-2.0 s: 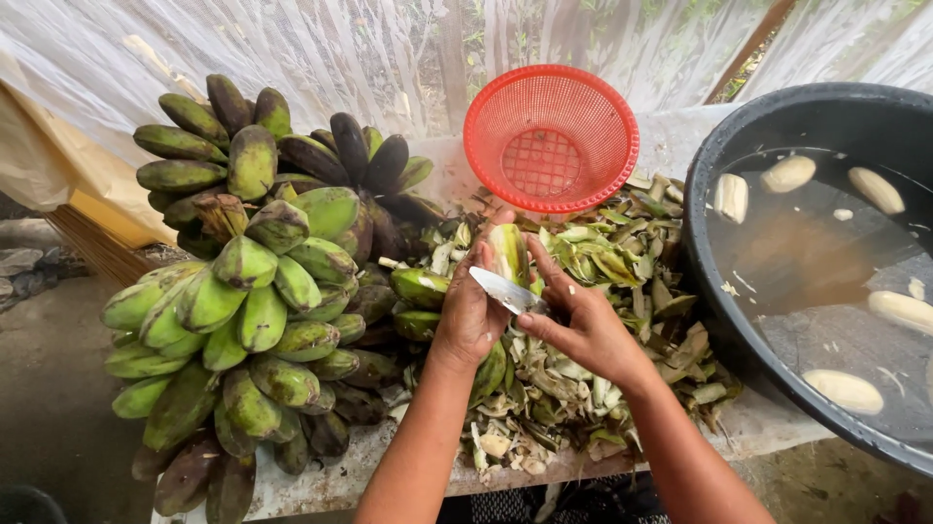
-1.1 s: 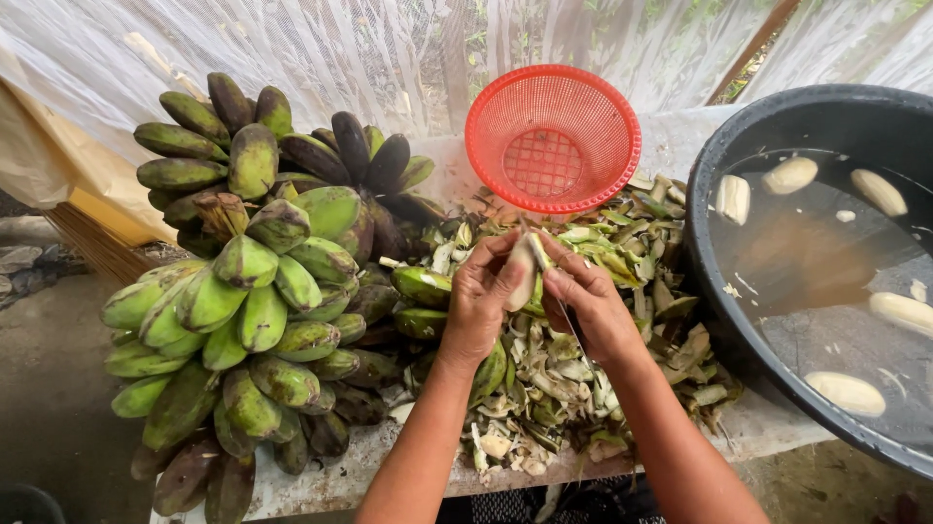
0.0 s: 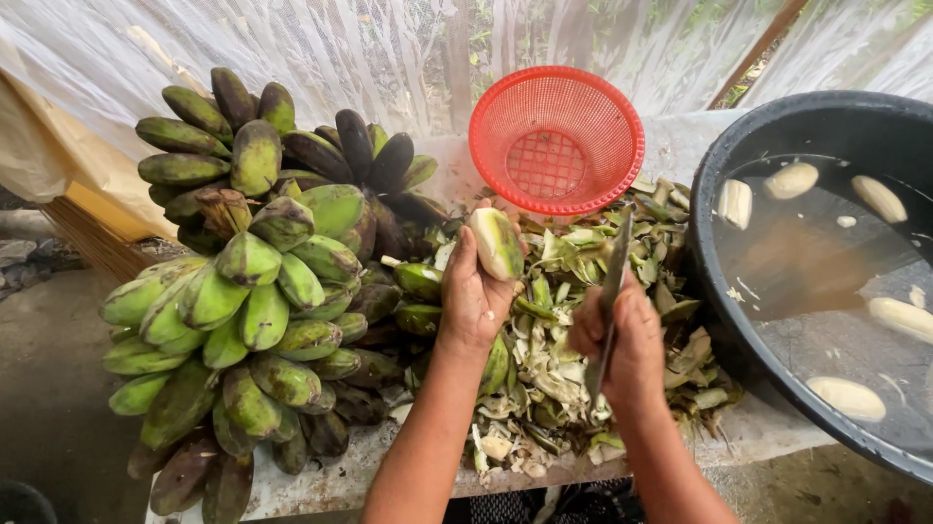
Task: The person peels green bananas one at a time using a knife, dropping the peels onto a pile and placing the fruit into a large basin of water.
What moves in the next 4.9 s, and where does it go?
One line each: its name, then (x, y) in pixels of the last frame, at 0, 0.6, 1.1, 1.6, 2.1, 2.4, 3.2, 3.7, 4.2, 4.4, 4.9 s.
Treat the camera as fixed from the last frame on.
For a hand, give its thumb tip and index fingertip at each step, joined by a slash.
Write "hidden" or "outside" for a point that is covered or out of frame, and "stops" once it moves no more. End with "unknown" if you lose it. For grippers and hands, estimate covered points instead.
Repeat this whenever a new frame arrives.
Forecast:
short cooking banana: (496, 245) (509, 249) (518, 254) (507, 256) (512, 251) (512, 253) (502, 251) (508, 253) (507, 255) (510, 257) (505, 263)
steel kitchen knife: (611, 298) (530, 291) (545, 291) (640, 281) (527, 302) (528, 284) (588, 299) (521, 297) (529, 288) (561, 296) (594, 245)
left hand: (461, 229)/(487, 204) (485, 225)/(503, 204) (497, 228)/(518, 201) (487, 232)/(518, 209) (490, 234)/(515, 206) (492, 236)/(514, 207) (476, 232)/(504, 200) (479, 237)/(507, 209) (484, 236)/(508, 213) (491, 237)/(516, 218) (483, 237)/(516, 217)
right hand: (621, 298)/(602, 253) (526, 310)/(544, 234) (548, 295)/(541, 264) (641, 236)/(615, 232) (521, 321)/(534, 252) (524, 297)/(533, 239) (594, 273)/(568, 239) (526, 325)/(537, 240) (532, 298)/(528, 257) (572, 275)/(555, 274) (590, 262)/(623, 209)

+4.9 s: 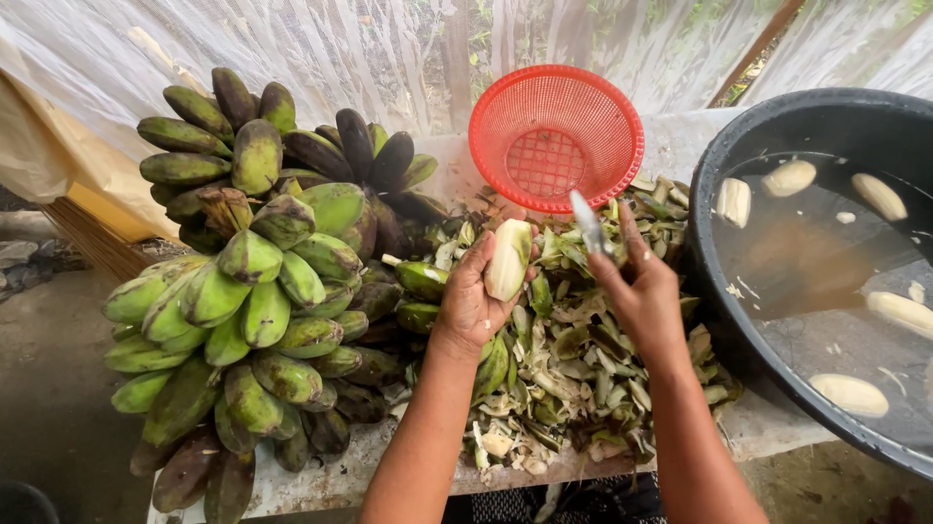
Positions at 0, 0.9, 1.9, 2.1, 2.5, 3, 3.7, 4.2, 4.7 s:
steel kitchen knife: (596, 242) (614, 274) (520, 309) (516, 294) (560, 303) (599, 235) (533, 273) (582, 264) (531, 289)
left hand: (485, 234)/(518, 213) (482, 236)/(512, 218) (489, 239)/(521, 238) (491, 237)/(519, 233) (504, 237)/(528, 230) (488, 232)/(515, 226) (494, 237)/(513, 221) (493, 235)/(531, 225) (501, 245)/(529, 236)
right hand: (592, 258)/(625, 206) (627, 234)/(578, 220) (519, 332)/(518, 269) (523, 319)/(520, 266) (571, 291)/(546, 285) (597, 264)/(611, 233) (539, 290)/(531, 252) (568, 299)/(567, 243) (536, 309)/(537, 242)

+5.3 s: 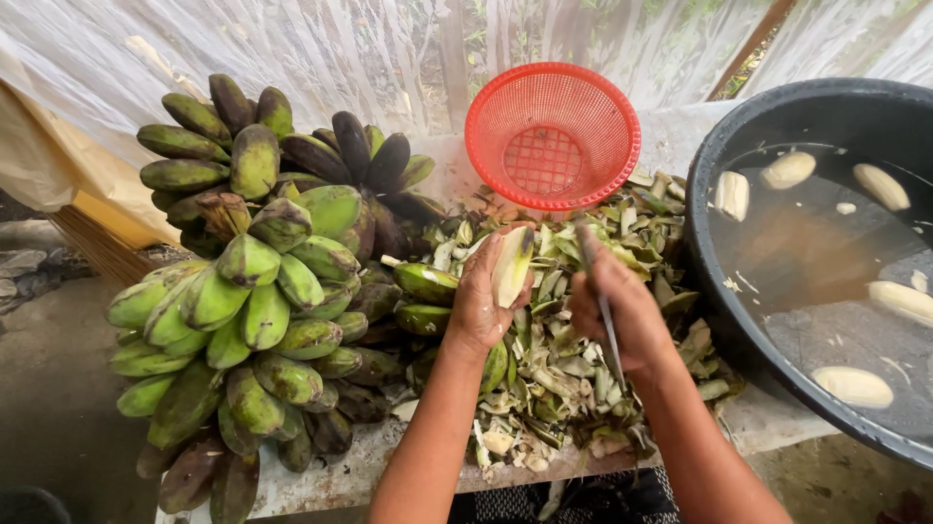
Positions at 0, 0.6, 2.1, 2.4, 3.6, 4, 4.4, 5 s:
short cooking banana: (512, 266) (518, 275) (522, 288) (516, 272) (518, 275) (498, 239) stops
steel kitchen knife: (601, 301) (532, 271) (595, 300) (598, 299) (608, 296) (589, 285) (552, 227) (547, 238)
left hand: (493, 235)/(528, 227) (504, 245)/(529, 233) (517, 257)/(540, 251) (497, 240)/(524, 233) (495, 242)/(534, 236) (481, 205)/(517, 202) (492, 211)/(519, 199) (489, 210)/(521, 206)
right hand: (595, 267)/(580, 228) (537, 298)/(539, 241) (593, 261)/(565, 234) (568, 298)/(559, 236) (625, 254)/(569, 248) (588, 270)/(568, 269) (555, 233)/(551, 243) (553, 243)/(556, 254)

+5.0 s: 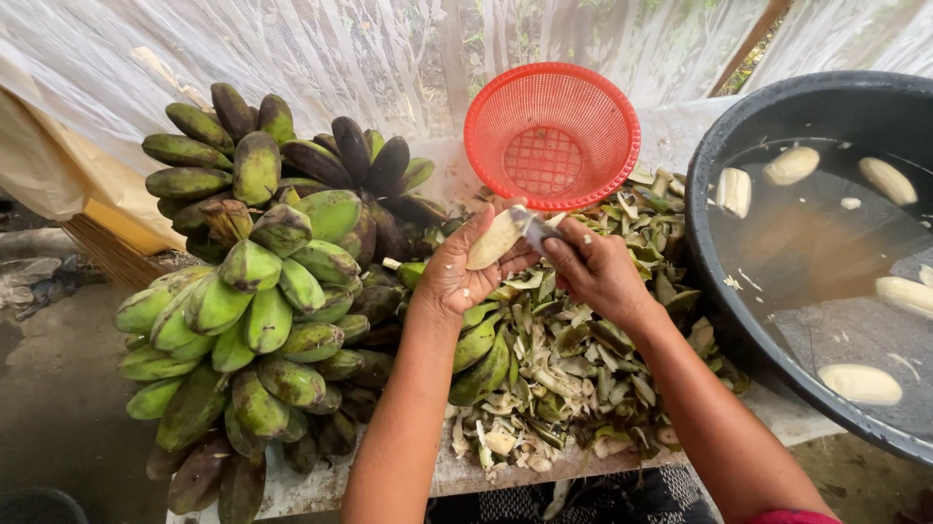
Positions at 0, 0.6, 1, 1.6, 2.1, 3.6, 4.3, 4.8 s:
steel kitchen knife: (541, 234) (515, 254) (540, 233) (542, 223) (496, 276) (528, 246) (515, 257) (519, 250)
right hand: (547, 239)/(551, 250) (525, 269)/(537, 263) (536, 251)/(541, 261) (546, 241)/(546, 249) (506, 287)/(518, 279) (531, 257)/(539, 262) (520, 271)/(521, 255) (520, 268)/(518, 250)

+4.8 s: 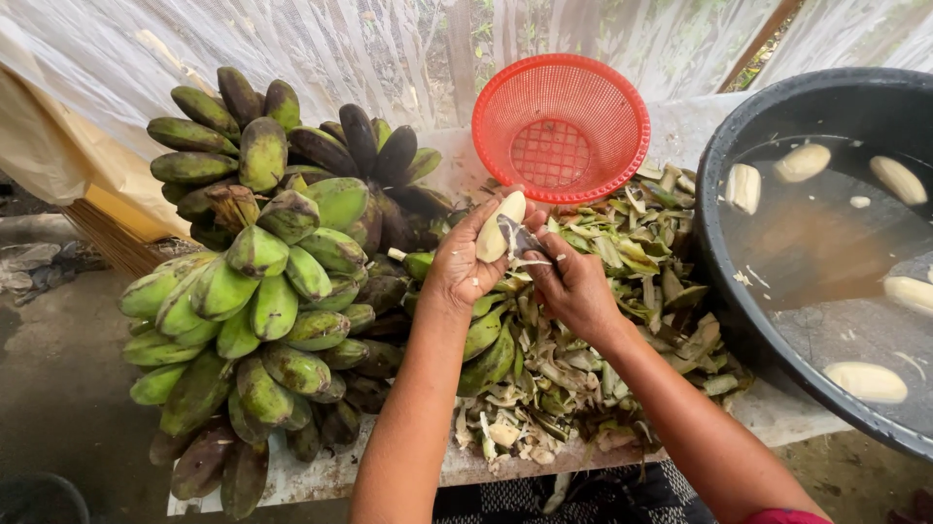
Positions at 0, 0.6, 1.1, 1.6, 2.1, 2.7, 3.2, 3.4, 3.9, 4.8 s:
short cooking banana: (500, 227) (503, 228) (506, 226) (508, 231) (512, 233) (514, 229) (513, 238) (514, 240) stops
steel kitchen knife: (526, 243) (504, 272) (509, 271) (520, 258) (515, 271) (512, 272) (526, 265) (541, 243) (541, 249) (568, 223)
left hand: (489, 201)/(516, 191) (493, 199)/(514, 190) (497, 200)/(519, 191) (503, 204)/(521, 195) (506, 212)/(523, 194) (506, 213)/(521, 195) (507, 213)/(524, 197) (509, 211)/(527, 195) (512, 213)/(523, 197) (495, 209)/(529, 202)
right hand: (528, 260)/(526, 243) (516, 279)/(523, 281) (517, 279)/(530, 278) (523, 276)/(536, 278) (524, 281)/(540, 280) (522, 281)/(534, 282) (535, 273)/(546, 280) (548, 253)/(559, 263) (545, 262)/(559, 266) (568, 239)/(562, 245)

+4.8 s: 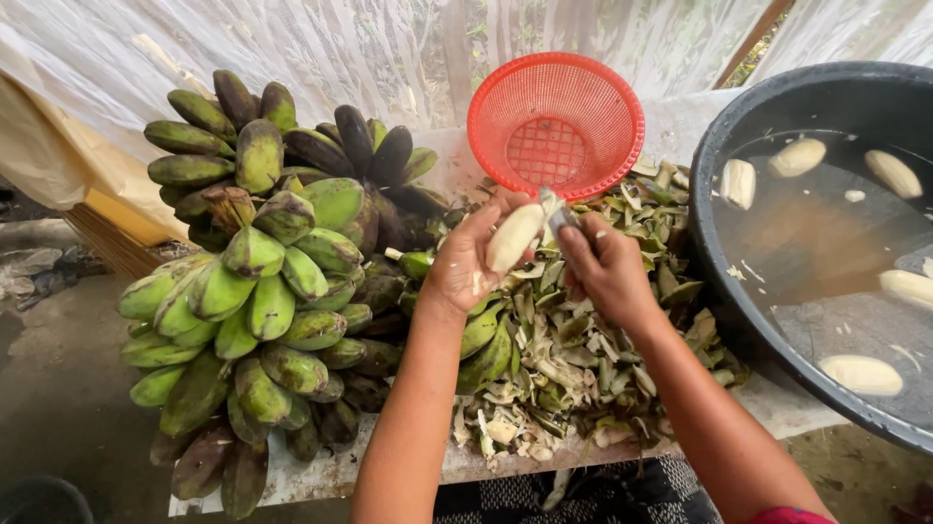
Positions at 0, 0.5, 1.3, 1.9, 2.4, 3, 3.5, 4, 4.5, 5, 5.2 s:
steel kitchen knife: (561, 220) (557, 216) (573, 247) (563, 224) (528, 287) (526, 272) (545, 248) (547, 250) (516, 284) (521, 287) (551, 242)
left hand: (488, 207)/(522, 200) (510, 229)/(522, 203) (512, 244)/(536, 220) (502, 220)/(530, 204) (507, 224)/(523, 201) (465, 205)/(529, 204) (508, 223)/(530, 208) (504, 219)/(529, 208) (503, 217)/(524, 205) (503, 212)/(521, 202) (501, 214)/(525, 210)
right hand: (562, 236)/(556, 243) (561, 227)/(561, 241) (572, 246)/(565, 264) (569, 239)/(565, 251) (540, 290)/(537, 295) (534, 287)/(545, 286) (550, 259)/(554, 267) (548, 263)/(555, 271) (523, 294)/(541, 293) (530, 299)/(541, 296) (551, 259)/(554, 271)

